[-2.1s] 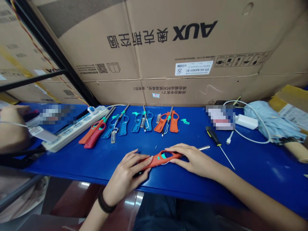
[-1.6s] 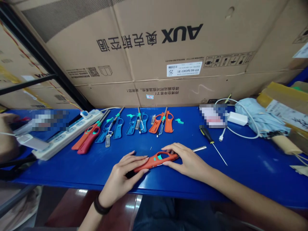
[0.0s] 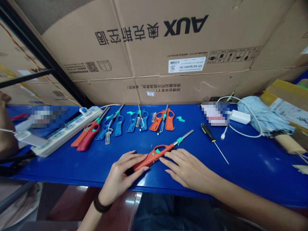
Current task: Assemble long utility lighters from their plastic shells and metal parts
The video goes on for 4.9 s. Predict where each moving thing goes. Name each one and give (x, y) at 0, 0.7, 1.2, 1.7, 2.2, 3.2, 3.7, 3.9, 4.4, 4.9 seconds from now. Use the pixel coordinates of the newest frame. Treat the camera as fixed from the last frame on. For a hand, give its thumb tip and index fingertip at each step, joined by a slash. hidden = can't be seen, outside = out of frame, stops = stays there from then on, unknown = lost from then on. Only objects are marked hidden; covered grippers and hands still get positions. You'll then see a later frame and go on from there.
right hand: (167, 171)/(160, 160) (167, 171)/(160, 159) (164, 165)/(160, 160) (163, 164)/(159, 162) (168, 156)/(167, 156) (170, 150)/(169, 148) (172, 151)/(170, 146) (172, 152)/(168, 145) (170, 149)/(168, 146) (168, 150)/(168, 148)

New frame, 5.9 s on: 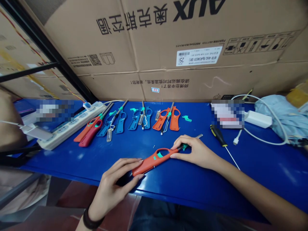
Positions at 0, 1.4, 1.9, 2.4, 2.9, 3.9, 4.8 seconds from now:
orange utility lighter with metal nozzle: (161, 157) (162, 155) (163, 155) (164, 151) (167, 151) (164, 159) (160, 162)
left hand: (140, 176)/(144, 163) (144, 172)/(147, 160) (154, 164)/(156, 155) (156, 159)/(153, 150) (155, 159)/(154, 152) (151, 171)/(141, 174) (149, 174)/(139, 175)
right hand: (172, 156)/(174, 151) (173, 152)/(178, 151) (174, 152)/(179, 152) (177, 154)/(180, 155) (178, 154)/(171, 146) (179, 160)/(172, 156) (180, 165)/(172, 157)

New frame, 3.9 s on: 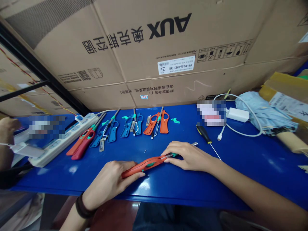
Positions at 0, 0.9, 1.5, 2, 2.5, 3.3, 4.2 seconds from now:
orange utility lighter with metal nozzle: (154, 162) (149, 165) (148, 165) (146, 167) (149, 170) (149, 169) (154, 174)
left hand: (142, 175)/(132, 180) (140, 179)/(131, 181) (138, 164)/(136, 186) (136, 164)/(133, 185) (138, 163)/(129, 190) (138, 167)/(130, 190) (146, 180)/(137, 194)
right hand: (167, 161)/(161, 158) (167, 166)/(159, 159) (169, 155)/(168, 155) (174, 163)/(168, 157) (176, 168)/(171, 163) (175, 167)/(175, 163) (173, 171)/(172, 169)

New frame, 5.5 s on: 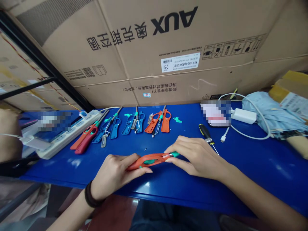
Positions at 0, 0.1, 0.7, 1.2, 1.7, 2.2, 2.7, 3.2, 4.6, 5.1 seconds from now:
orange utility lighter with metal nozzle: (153, 159) (154, 156) (157, 143) (164, 135) (164, 135) (167, 129) (162, 133) (159, 135) (155, 137) (156, 140)
left hand: (148, 172)/(136, 169) (146, 171)/(139, 160) (138, 135)/(137, 147) (170, 125)/(163, 143) (169, 126)/(162, 139) (166, 123)/(164, 141) (155, 126)/(162, 124) (155, 125)/(159, 126) (167, 147)/(165, 135) (168, 150)/(166, 139)
right hand: (169, 159)/(167, 154) (171, 156)/(168, 152) (170, 149)/(171, 152) (171, 139)/(172, 147) (169, 140)/(168, 147) (174, 134)/(173, 140) (174, 142)/(169, 150) (170, 144)/(164, 152) (175, 147)/(178, 140) (175, 150)/(177, 141)

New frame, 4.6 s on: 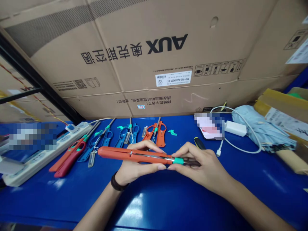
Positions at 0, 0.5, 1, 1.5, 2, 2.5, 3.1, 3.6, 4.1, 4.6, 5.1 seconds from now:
orange utility lighter with metal nozzle: (151, 157) (151, 162) (151, 163) (153, 160) (154, 161) (152, 172) (150, 179) (148, 179) (152, 173) stops
left hand: (163, 169)/(161, 155) (165, 173)/(162, 161) (166, 175)/(164, 162) (163, 179)/(165, 155) (162, 183)/(162, 153) (131, 186)/(133, 181) (142, 186)/(146, 180) (144, 189)/(149, 185) (145, 181)/(152, 171) (147, 180)/(150, 170) (147, 180)/(150, 169)
right hand: (172, 169)/(175, 159) (173, 173)/(174, 161) (171, 170)/(167, 165) (173, 168)/(171, 162) (174, 168)/(170, 158) (169, 173)/(163, 166) (165, 180)/(161, 175) (166, 180)/(161, 177) (166, 171)/(163, 170) (165, 175)/(161, 171) (165, 174)/(162, 171)

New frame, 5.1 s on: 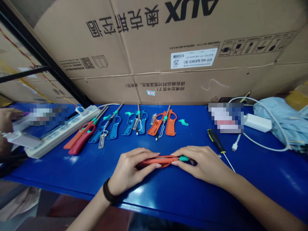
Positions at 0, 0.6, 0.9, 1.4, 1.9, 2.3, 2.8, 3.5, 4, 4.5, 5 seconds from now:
left hand: (157, 165)/(160, 156) (160, 166)/(162, 160) (158, 171)/(161, 160) (156, 170)/(159, 162) (163, 169)/(166, 159) (164, 168)/(167, 159) (164, 166)/(168, 159) (163, 164)/(166, 156) (161, 163)/(164, 155) (168, 155)/(165, 164) (171, 148)/(169, 171)
right hand: (176, 162)/(172, 158) (177, 163)/(173, 160) (176, 165)/(172, 160) (176, 167)/(173, 161) (174, 167)/(170, 162) (174, 166)/(171, 162) (172, 165)/(167, 158) (174, 168)/(171, 139) (181, 159)/(177, 157) (181, 160)/(177, 155) (181, 161)/(175, 154)

